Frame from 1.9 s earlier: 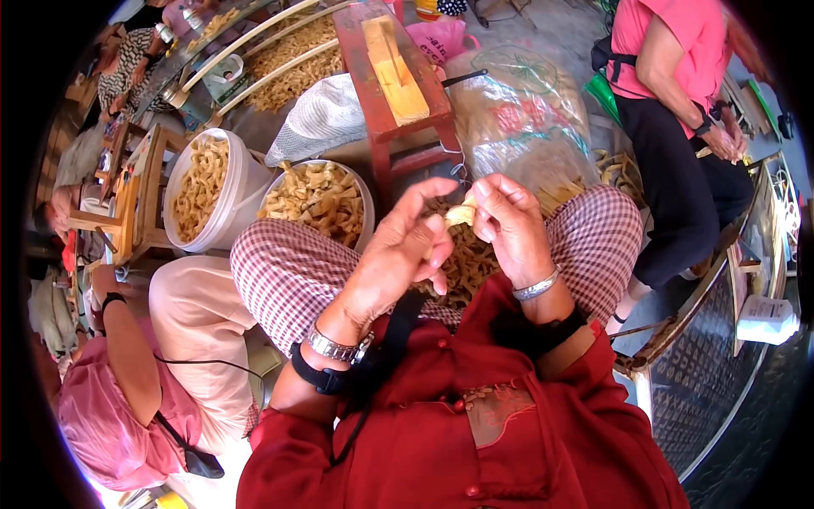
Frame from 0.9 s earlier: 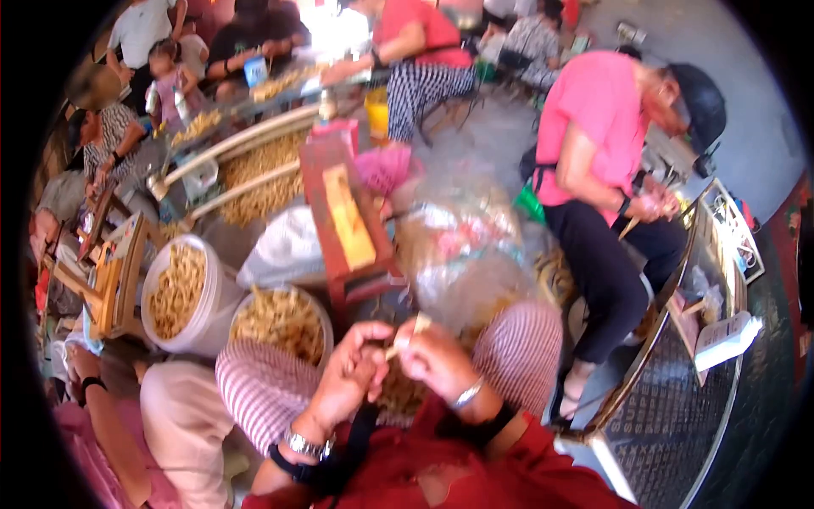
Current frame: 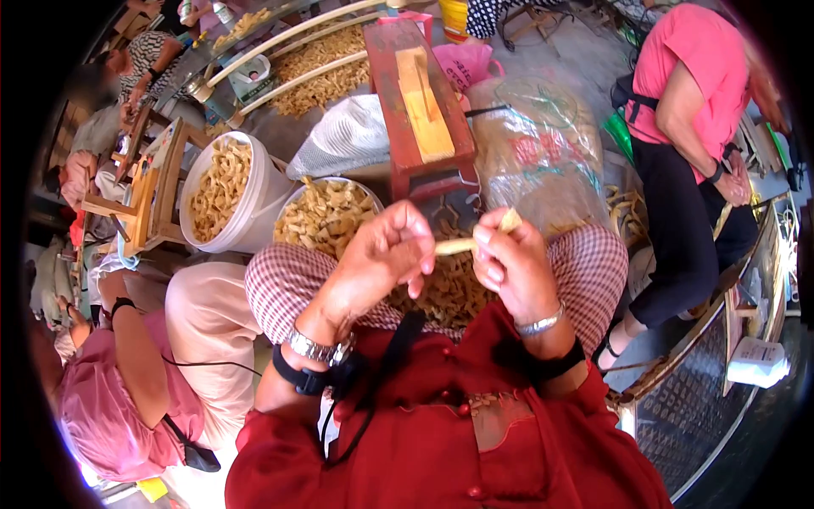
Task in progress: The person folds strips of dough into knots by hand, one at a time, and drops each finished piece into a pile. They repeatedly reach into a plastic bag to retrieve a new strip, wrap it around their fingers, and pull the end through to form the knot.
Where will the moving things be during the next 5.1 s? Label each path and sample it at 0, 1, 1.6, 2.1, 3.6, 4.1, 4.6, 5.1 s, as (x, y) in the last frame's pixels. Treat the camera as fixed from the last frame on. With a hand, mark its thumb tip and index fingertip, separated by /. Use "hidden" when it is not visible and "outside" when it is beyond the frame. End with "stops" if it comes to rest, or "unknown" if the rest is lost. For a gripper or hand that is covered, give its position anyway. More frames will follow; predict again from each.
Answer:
short yellow dough strip: (460, 244) (429, 97) hidden hidden hidden hidden hidden hidden
long yellow dough strip: hidden hidden hidden hidden (527, 160) (602, 115) (468, 167) (455, 148)
left hand: (431, 241)/(426, 240) (408, 93)/(409, 93) (410, 122)/(404, 133) (424, 133)/(415, 141) (458, 188)/(447, 188) (502, 186)/(501, 230) (470, 160)/(472, 162) (445, 134)/(448, 131)
right hand: (480, 232)/(487, 234) (439, 87)/(442, 90) (525, 206)/(533, 216) (509, 266)/(506, 261) (533, 183)/(529, 184) (596, 143)/(577, 144) (471, 209)/(451, 225) (481, 121)/(458, 121)

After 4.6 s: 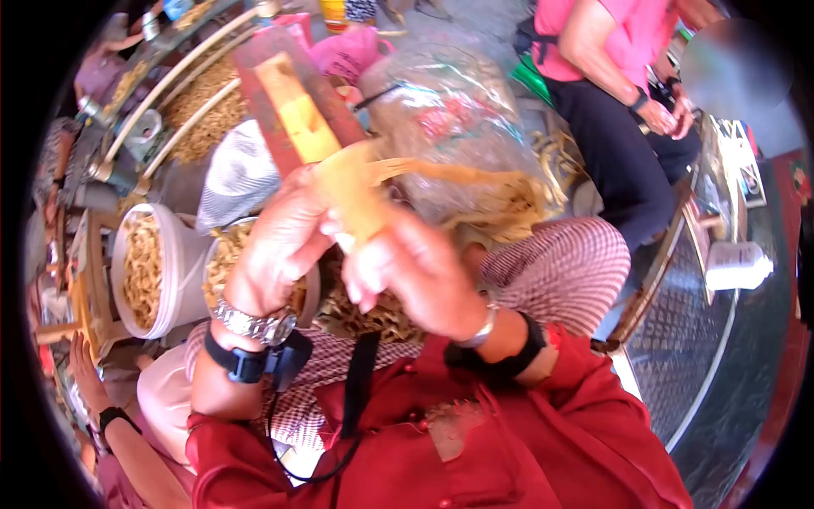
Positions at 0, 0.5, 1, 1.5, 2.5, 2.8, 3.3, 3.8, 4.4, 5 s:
long yellow dough strip: (359, 185) (333, 169) (292, 145) (283, 149) (303, 168) (272, 161) (325, 156) (297, 96) (310, 99) (391, 153)
left hand: (361, 172)/(365, 172) (314, 158)/(316, 153) (275, 154)/(274, 134) (260, 108)/(296, 86) (263, 109)/(329, 124) (229, 117)/(288, 137) (315, 134)/(316, 138) (254, 88)/(258, 92) (291, 147)/(289, 172) (374, 174)/(376, 183)
right hand: (374, 244)/(359, 265) (356, 123)/(330, 131) (302, 148)/(317, 142) (303, 112)/(298, 121) (357, 111)/(365, 114) (346, 154)/(342, 158) (341, 158)/(342, 168) (337, 86)/(358, 102) (323, 95)/(330, 107) (312, 286)/(323, 269)

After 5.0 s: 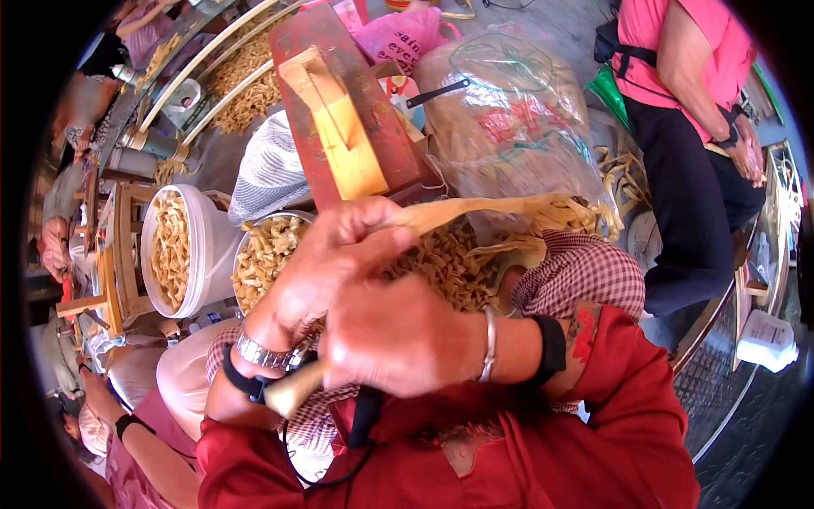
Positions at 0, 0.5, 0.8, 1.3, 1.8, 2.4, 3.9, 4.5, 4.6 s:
long yellow dough strip: (439, 213) (379, 233) (342, 205) (362, 222) (343, 220) (350, 205) (437, 201) (370, 260) (378, 260)
left hand: (415, 234)/(417, 239) (351, 205)/(355, 181) (366, 206)/(343, 192) (387, 225)/(386, 150) (270, 167)/(352, 176) (319, 185)/(327, 192) (407, 227)/(414, 248) (344, 226)/(349, 217) (350, 229)/(354, 218)
right hand: (329, 371)/(343, 355) (362, 173)/(379, 199) (362, 199)/(360, 171) (389, 191)/(384, 195) (433, 159)/(427, 172) (367, 217)/(381, 219) (335, 411)/(342, 395) (375, 211)/(386, 235) (371, 211)/(385, 233)

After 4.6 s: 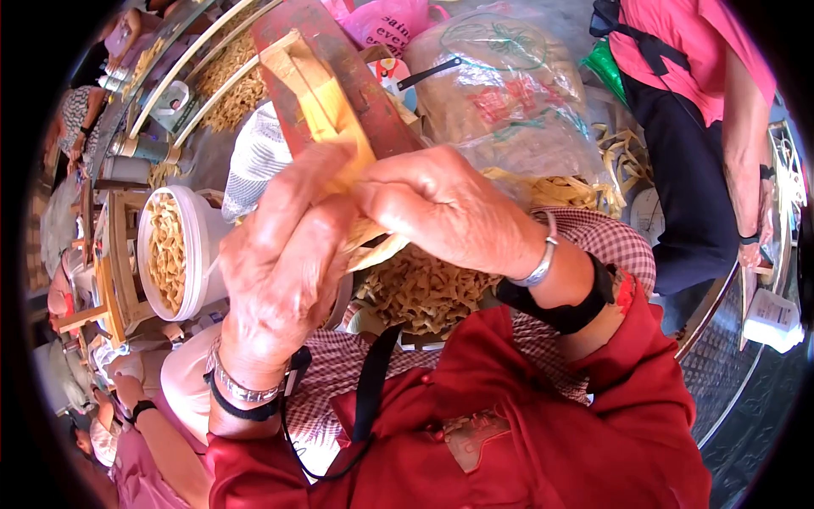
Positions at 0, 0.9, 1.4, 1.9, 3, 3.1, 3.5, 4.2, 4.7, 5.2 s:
long yellow dough strip: (371, 244) (361, 222) (341, 192) (324, 196) (296, 84) (297, 71) (337, 114) (379, 169) (340, 206) (358, 205)
left hand: (339, 212)/(343, 199) (323, 154)/(380, 145) (267, 142)/(357, 166) (236, 145)/(302, 172) (228, 88)/(250, 89) (238, 75)/(257, 75) (290, 164)/(292, 179) (363, 194)/(372, 184) (329, 194)/(320, 178) (378, 204)/(385, 145)
right hand: (360, 191)/(379, 215) (375, 159)/(380, 123) (420, 137)/(431, 158) (364, 193)/(376, 209) (355, 67)/(375, 74) (352, 54)/(378, 58) (350, 125)/(369, 121) (375, 187)/(392, 193) (349, 196)/(364, 187) (383, 178)/(378, 167)

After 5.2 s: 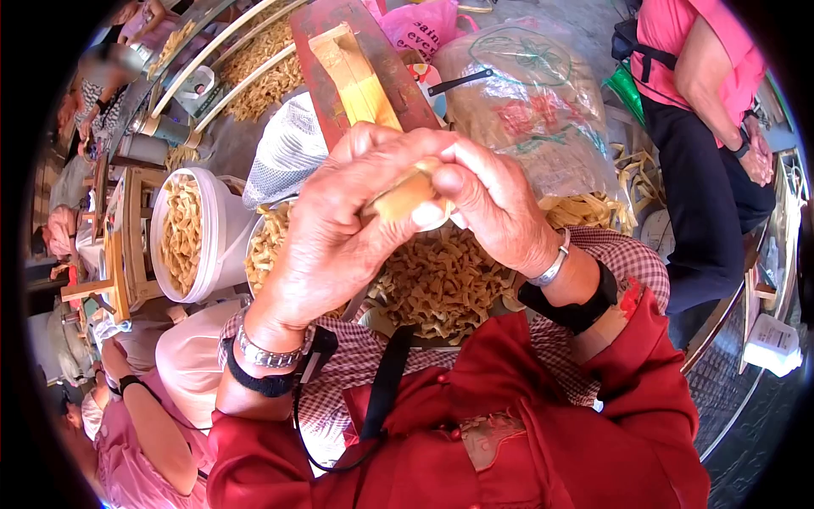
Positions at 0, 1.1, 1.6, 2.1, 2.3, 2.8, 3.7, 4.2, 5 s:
long yellow dough strip: (407, 196) (362, 192) (388, 182) (353, 65) (386, 91) (481, 227) (404, 212) (433, 205) (417, 205)
left hand: (430, 196)/(438, 142) (321, 127)/(398, 167) (361, 151)/(358, 155) (303, 56)/(312, 63) (324, 84)/(330, 98) (428, 238)/(432, 236) (392, 201)/(391, 197) (436, 210)/(441, 138) (364, 129)/(444, 151)
right hand: (434, 173)/(425, 164) (409, 201)/(400, 193) (412, 189)/(422, 196) (397, 50)/(426, 63) (408, 81)/(418, 90) (337, 336)/(355, 314) (415, 182)/(418, 203) (447, 156)/(420, 170) (491, 147)/(457, 143)

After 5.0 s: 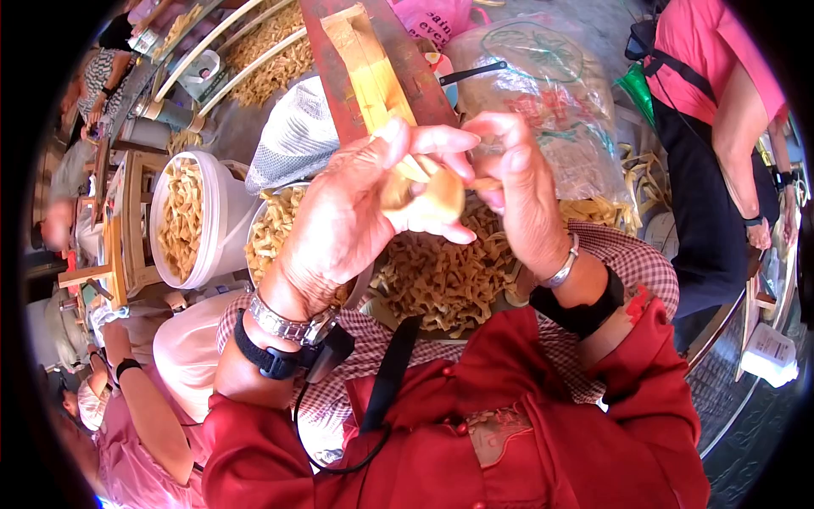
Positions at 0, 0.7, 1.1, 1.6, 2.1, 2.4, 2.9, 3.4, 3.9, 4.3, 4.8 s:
long yellow dough strip: (435, 193) (422, 166) (396, 147) (381, 55) (481, 197) (480, 161) (433, 203) (411, 194) (411, 170) (420, 212) (392, 177)
left hand: (385, 111)/(465, 140) (390, 140)/(407, 160) (324, 112)/(340, 117) (336, 47)/(350, 60) (408, 170)/(422, 208) (442, 176)/(449, 192) (414, 181)/(425, 161) (399, 141)/(420, 129) (449, 183)/(443, 119) (390, 124)/(464, 164) (349, 111)/(427, 141)
right hand: (514, 138)/(476, 133) (432, 176)/(430, 190) (448, 156)/(455, 177) (426, 46)/(440, 51) (346, 287)/(358, 272) (369, 324)/(373, 312) (432, 149)/(431, 182) (425, 177)/(415, 163) (442, 166)/(422, 159) (479, 139)/(460, 167) (489, 131)/(496, 166)

